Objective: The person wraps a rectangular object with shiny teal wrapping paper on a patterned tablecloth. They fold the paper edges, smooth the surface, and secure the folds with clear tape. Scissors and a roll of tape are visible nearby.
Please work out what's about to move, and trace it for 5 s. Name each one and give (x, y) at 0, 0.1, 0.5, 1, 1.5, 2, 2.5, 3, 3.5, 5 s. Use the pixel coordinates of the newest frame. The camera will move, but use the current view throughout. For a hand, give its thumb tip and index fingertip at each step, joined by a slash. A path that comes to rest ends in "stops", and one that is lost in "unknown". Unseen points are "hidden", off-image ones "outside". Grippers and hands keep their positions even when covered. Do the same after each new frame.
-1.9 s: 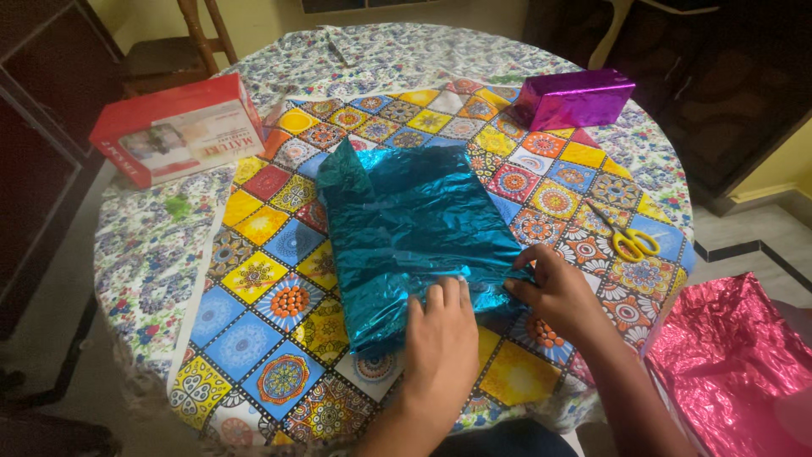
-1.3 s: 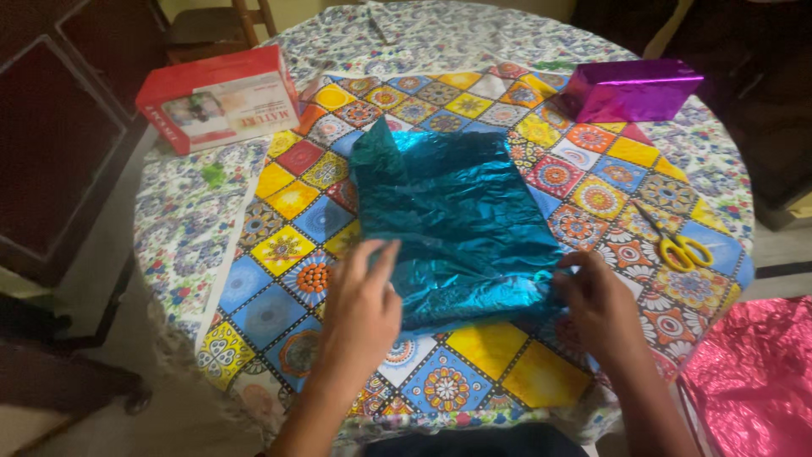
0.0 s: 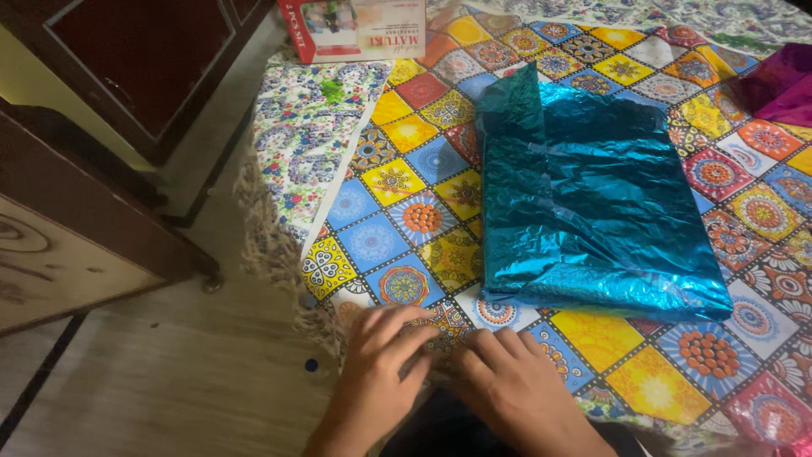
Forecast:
piece of clear tape: hidden hidden (444, 336) (523, 338) (562, 321) (549, 270) (546, 269) (549, 276) (548, 272) hidden
left hand: (426, 356)/(432, 332) (432, 356)/(435, 329) (432, 361)/(432, 338) (505, 319)/(524, 358) (551, 317)/(551, 325) (548, 261)/(531, 262) (539, 256)/(530, 256) (539, 266)/(508, 221) (536, 266)/(495, 199) (398, 366)/(386, 334)
right hand: (460, 386)/(463, 361) (461, 384)/(461, 363) (471, 348)/(473, 340) (544, 348)/(547, 337) (587, 345)/(585, 330) (569, 300)/(563, 284) (563, 303)/(554, 284) (560, 325)/(554, 282) (538, 324)/(553, 274) (480, 374)/(462, 346)

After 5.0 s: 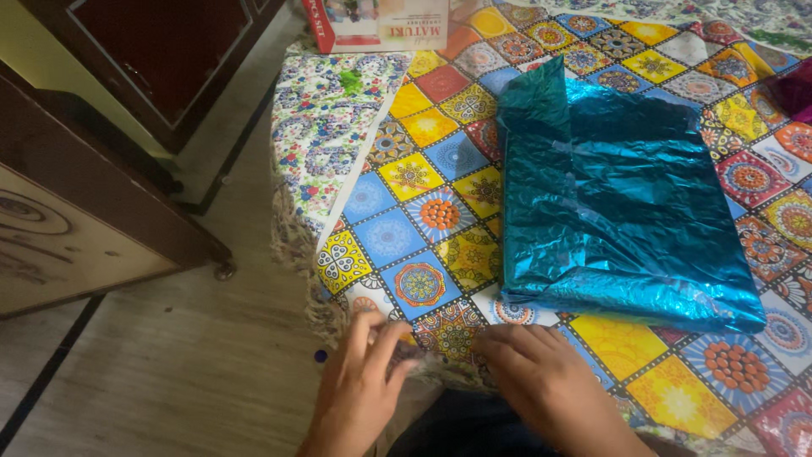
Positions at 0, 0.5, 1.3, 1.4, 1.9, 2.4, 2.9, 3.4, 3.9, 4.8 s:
piece of clear tape: (416, 358) (415, 355) (397, 280) (419, 288) (522, 364) (553, 373) (563, 374) (599, 368) (630, 308) (612, 282)
left hand: (414, 364)/(402, 332) (402, 354)/(403, 345) (396, 284)/(393, 284) (415, 292)/(410, 288) (518, 366)/(517, 359) (543, 365)/(539, 359) (557, 371)/(550, 364) (584, 365)/(593, 355) (602, 328)/(625, 307) (585, 293)/(585, 293)
right hand: (497, 376)/(480, 347) (494, 379)/(481, 354) (496, 380)/(485, 357) (495, 377)/(486, 346) (521, 372)/(516, 346) (572, 397)/(564, 366) (579, 382)/(570, 375) (615, 374)/(605, 364) (646, 311)/(629, 305) (620, 281)/(637, 244)

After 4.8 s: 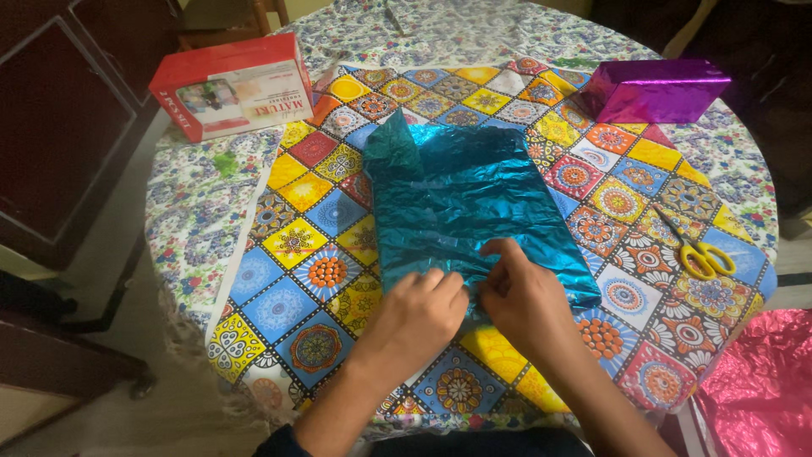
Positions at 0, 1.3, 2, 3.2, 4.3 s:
teal foil-wrapped package: (471, 225) (476, 227) (469, 237) (481, 262) (493, 284)
left hand: (451, 309)/(451, 309) (451, 317)/(461, 298) (385, 325)/(383, 300) (339, 297)/(336, 270) (390, 243)/(391, 233)
right hand: (484, 287)/(486, 253) (507, 280)/(503, 263) (590, 289)/(595, 263) (594, 388)/(581, 336) (553, 345)/(595, 304)

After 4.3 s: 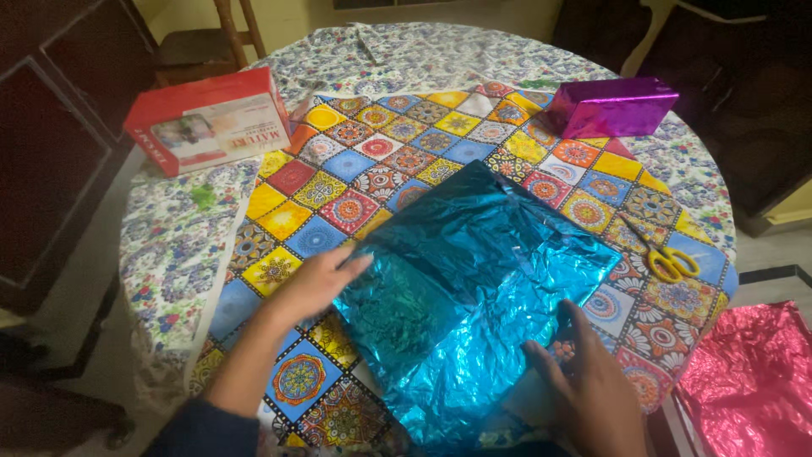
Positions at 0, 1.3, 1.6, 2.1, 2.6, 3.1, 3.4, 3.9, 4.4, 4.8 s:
teal foil-wrapped package: (472, 294) (455, 313) (451, 317) (453, 314) (451, 313) (452, 311) (453, 310) stops
left hand: (369, 261)/(371, 251) (358, 450)/(338, 455) (350, 452)/outside (343, 433)/(350, 426) (358, 377)/(371, 372) (364, 375)/(369, 375) (366, 374)/(369, 370) (371, 391)/(365, 378) (375, 371)/(381, 334) (387, 365)/(386, 347)
right hand: (532, 351)/(570, 307) (562, 425)/(558, 368) (482, 450)/(465, 403) (392, 450)/(376, 421) outside/(378, 455) (373, 441)/(381, 433) (386, 442)/(388, 430) (421, 399)/(422, 388) (435, 377)/(427, 366) (426, 409)/(422, 398)

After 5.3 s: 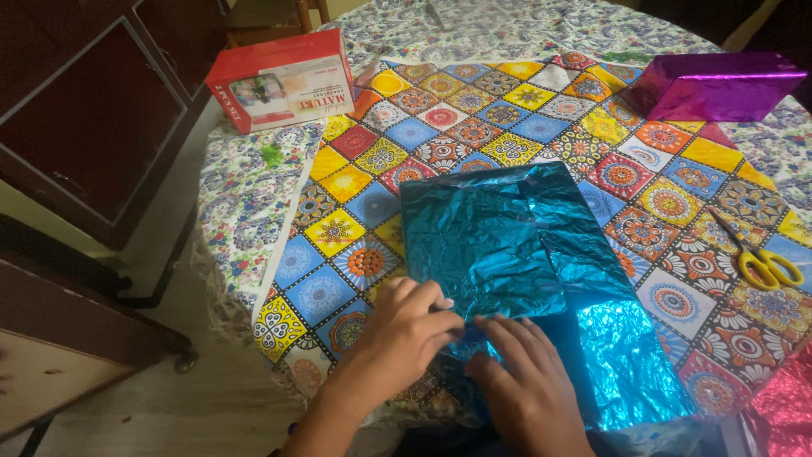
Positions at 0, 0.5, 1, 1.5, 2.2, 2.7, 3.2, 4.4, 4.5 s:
left hand: (453, 339)/(460, 330) (441, 347)/(438, 333) (441, 340)/(436, 333) (442, 331)/(451, 314) (440, 339)/(452, 331) (457, 336)/(467, 329) (462, 332)/(524, 287) (499, 325)/(580, 312) (495, 327)/(575, 313)
right hand: (480, 377)/(479, 364) (489, 358)/(487, 348) (489, 346)/(483, 336) (484, 333)/(488, 313) (486, 350)/(485, 326) (506, 346)/(492, 332) (616, 359)/(603, 320) (686, 417)/(687, 376) (686, 414)/(678, 369)

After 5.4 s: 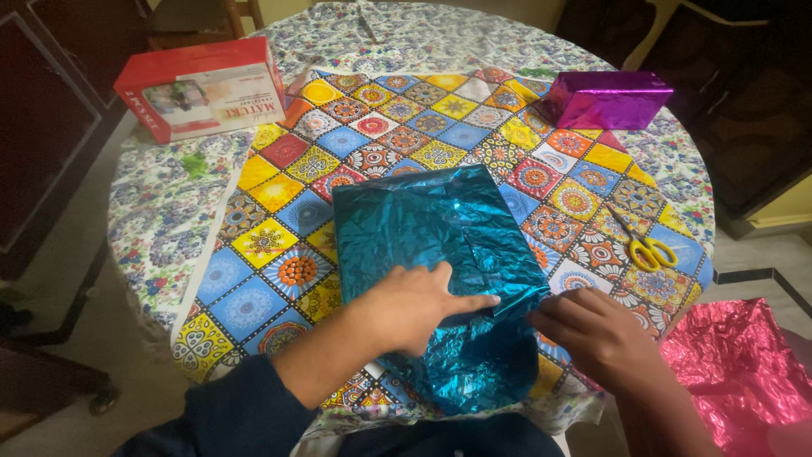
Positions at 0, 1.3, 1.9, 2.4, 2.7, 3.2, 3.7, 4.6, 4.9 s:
left hand: (422, 335)/(499, 305) (426, 340)/(498, 309) (429, 336)/(500, 314) (426, 339)/(489, 315) (425, 337)/(486, 317) (428, 332)/(470, 312) (407, 344)/(485, 311) (424, 333)/(474, 305) (424, 333)/(473, 304)
right hand: (559, 337)/(532, 316) (572, 344)/(592, 314) (496, 307)/(504, 283) (515, 323)/(507, 288) (504, 317)/(499, 303) (506, 320)/(496, 310) (490, 307)/(491, 287) (498, 305)/(498, 286) (500, 308)/(495, 291)

